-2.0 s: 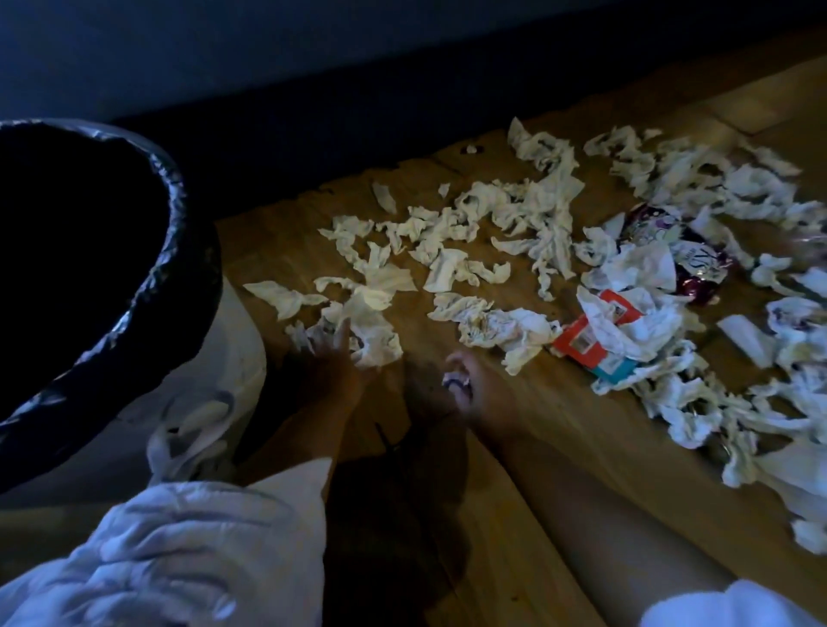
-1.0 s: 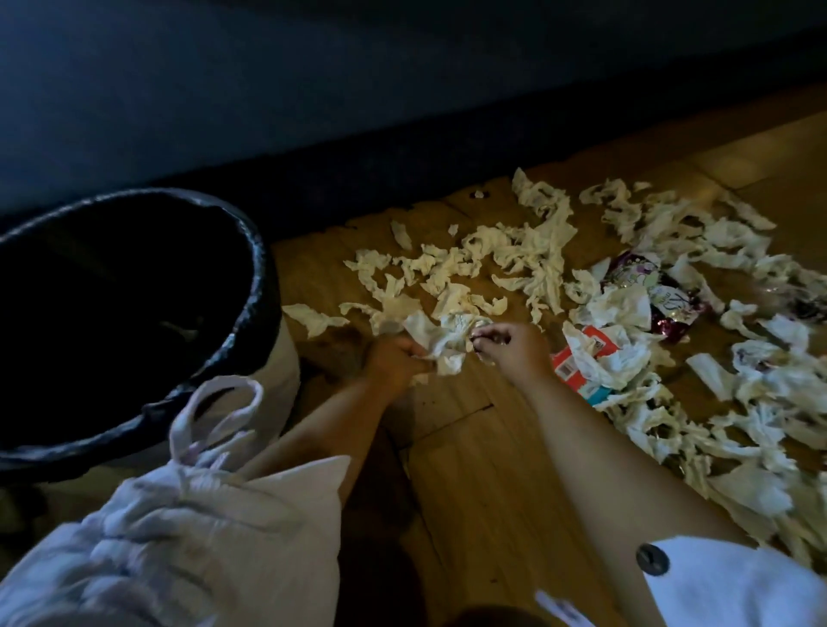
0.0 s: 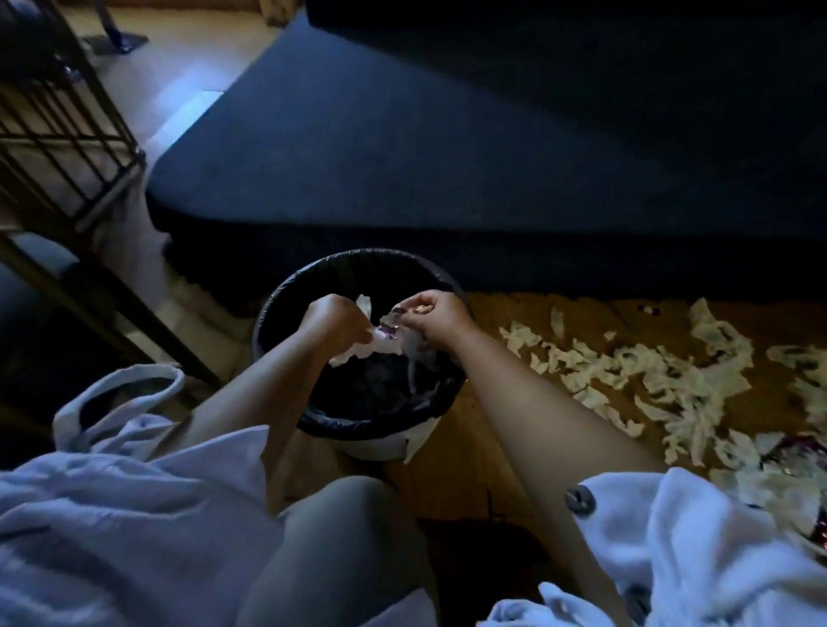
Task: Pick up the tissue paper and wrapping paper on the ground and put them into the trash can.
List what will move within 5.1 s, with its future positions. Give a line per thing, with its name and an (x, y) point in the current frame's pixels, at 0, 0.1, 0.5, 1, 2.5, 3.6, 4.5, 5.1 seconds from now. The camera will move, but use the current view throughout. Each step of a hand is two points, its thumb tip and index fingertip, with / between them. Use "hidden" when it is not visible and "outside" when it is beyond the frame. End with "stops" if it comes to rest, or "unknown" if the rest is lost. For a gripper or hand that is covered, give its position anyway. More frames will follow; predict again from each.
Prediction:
crumpled white tissue bunch: (363, 339) (366, 365) hidden hidden hidden hidden hidden hidden
white tissue pieces with flat sheet: (535, 390) (535, 390) (535, 390) (537, 388) (533, 396) (551, 393) (397, 328) (392, 358)
wad of white tissue scraps: hidden hidden hidden (594, 406) (590, 437) (591, 410) (459, 305) (418, 364)
left hand: (370, 334)/(366, 327) (375, 336)/(372, 331) (500, 303)/(501, 302) (552, 396)/(535, 379) (547, 388)/(527, 380) (556, 380)/(542, 376) (401, 311)/(382, 300) (389, 311)/(385, 301)
right hand: (397, 318)/(399, 312) (404, 315)/(401, 313) (548, 297)/(543, 287) (623, 411)/(617, 406) (600, 428)/(602, 413) (608, 407)/(606, 399) (458, 286)/(457, 285) (434, 302)/(431, 298)

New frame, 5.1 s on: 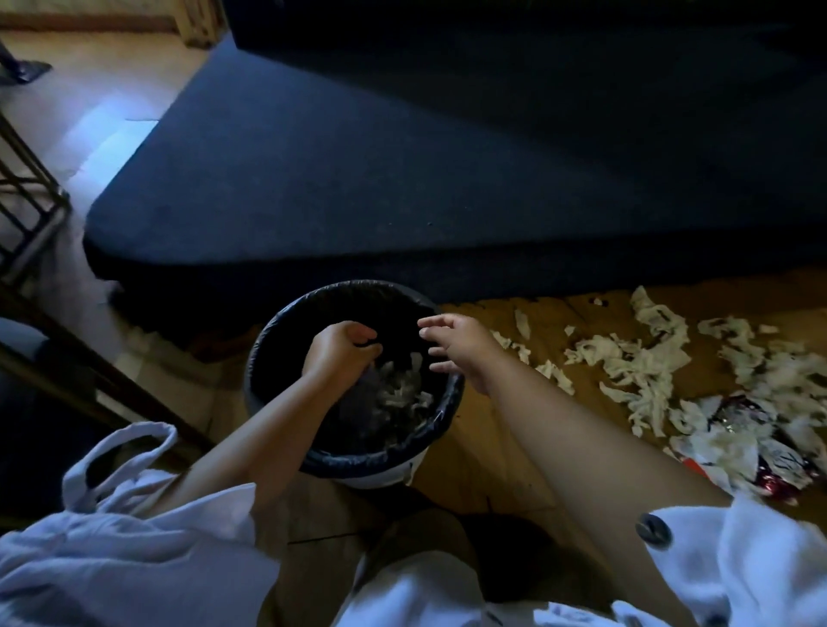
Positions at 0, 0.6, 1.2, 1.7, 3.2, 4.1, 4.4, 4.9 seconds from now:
ragged white tissue scraps: (492, 344) (492, 344) (492, 344) (504, 345) (547, 350) (625, 425) (623, 428) (600, 381)
large white tissue bunch: (638, 371) (638, 371) (638, 371) (636, 365) (628, 399) (698, 442) (697, 450) (672, 402)
left hand: (382, 345)/(375, 335) (576, 401)/(567, 391) (519, 366)/(502, 355) (526, 360)/(518, 349) (555, 345)/(558, 343) (640, 424)/(632, 415) (642, 416)/(630, 414) (638, 369)/(607, 366)
right hand: (425, 332)/(419, 327) (614, 418)/(608, 412) (542, 387)/(540, 367) (607, 373)/(606, 351) (643, 379)/(635, 372) (694, 438)/(714, 438) (699, 444)/(707, 449) (683, 388)/(691, 396)

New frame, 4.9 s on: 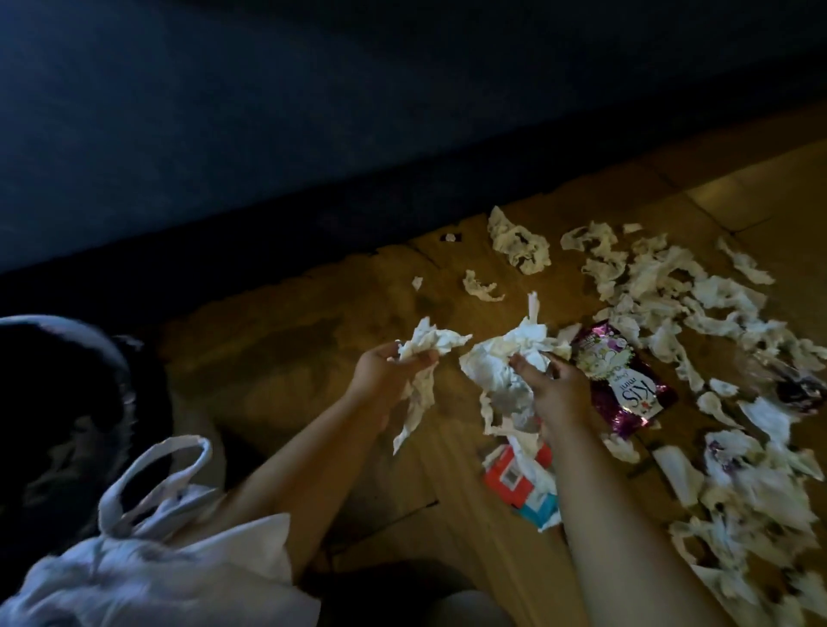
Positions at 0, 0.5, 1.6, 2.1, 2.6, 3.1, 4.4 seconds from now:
red and teal wrapper: (523, 481) (523, 481) (523, 481) (523, 481) (523, 481) (545, 470) (129, 573)
purple Kis mint bag: (620, 379) (620, 379) (620, 379) (620, 379) (620, 379) (616, 376) (350, 408)
ragged white tissue scraps: (421, 362) (65, 437) (39, 508) (39, 508) hidden hidden hidden
large white tissue bunch: (512, 362) (220, 392) (71, 499) (71, 499) hidden hidden hidden
left hand: (438, 352)/(416, 346) (20, 451)/(42, 430) outside (343, 494)/(344, 472) (547, 483)/(499, 453) (537, 469)/(509, 407) (156, 529)/(150, 496)
right hand: (507, 354)/(525, 356) (150, 385)/(208, 357) outside (416, 459)/(398, 460) (632, 467)/(623, 467) (633, 385)/(662, 414) (379, 426)/(449, 402)

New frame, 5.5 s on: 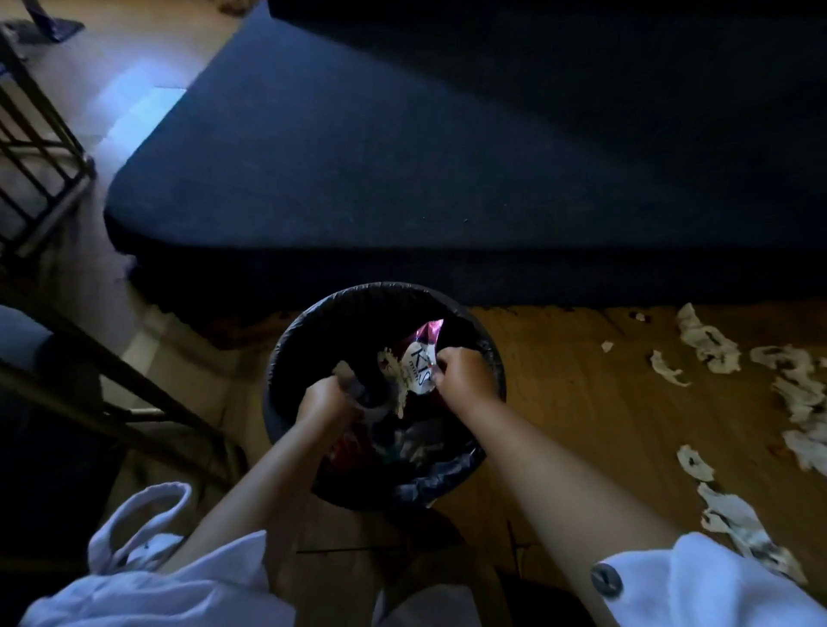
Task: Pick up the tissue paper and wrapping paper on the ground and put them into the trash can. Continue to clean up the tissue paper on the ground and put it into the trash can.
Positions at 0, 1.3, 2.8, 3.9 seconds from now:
purple Kis mint bag: (421, 358) (561, 461) hidden hidden
left hand: (381, 411)/(362, 399) outside outside outside
right hand: (442, 370)/(443, 379) outside outside outside

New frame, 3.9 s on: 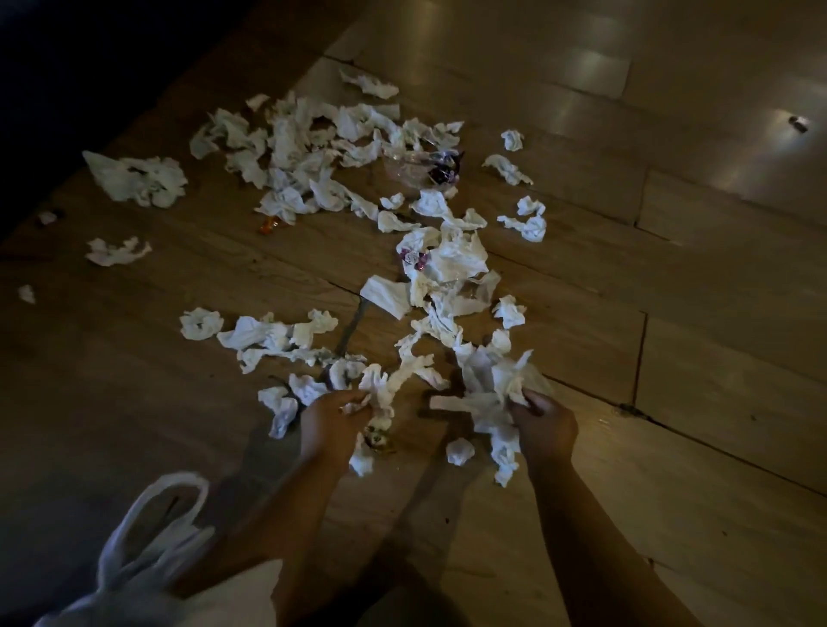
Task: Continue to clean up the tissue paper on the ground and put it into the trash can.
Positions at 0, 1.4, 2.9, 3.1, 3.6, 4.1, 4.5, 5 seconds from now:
long white tissue bunch: (278, 343) (278, 343) (278, 343) (278, 343) (313, 400) (324, 424) (281, 380) (292, 339)
handful of twisted white tissue: (460, 451) (460, 451) (460, 451) (459, 451) (525, 453) (384, 378) (333, 388) (364, 378)

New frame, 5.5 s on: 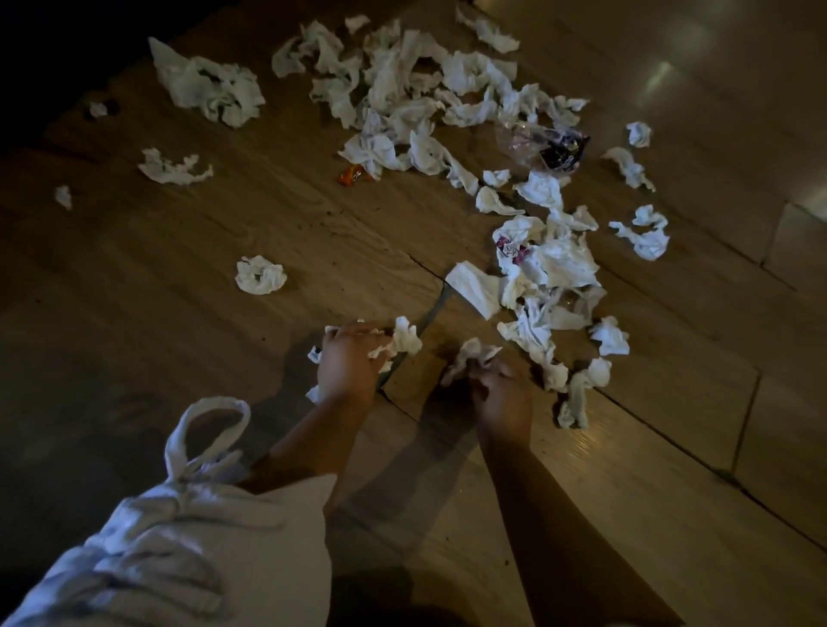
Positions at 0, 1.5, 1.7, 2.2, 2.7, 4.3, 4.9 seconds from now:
long white tissue bunch: (375, 346) (474, 395) (448, 398) outside hidden hidden hidden
handful of twisted white tissue: (473, 359) (543, 420) (553, 429) (204, 621) hidden hidden hidden
left hand: (383, 346)/(384, 334) (472, 386)/(450, 380) (464, 386)/(435, 377) outside unknown
right hand: (477, 381)/(473, 366) (561, 432)/(562, 424) (556, 431)/(554, 426) outside/(219, 617) unknown

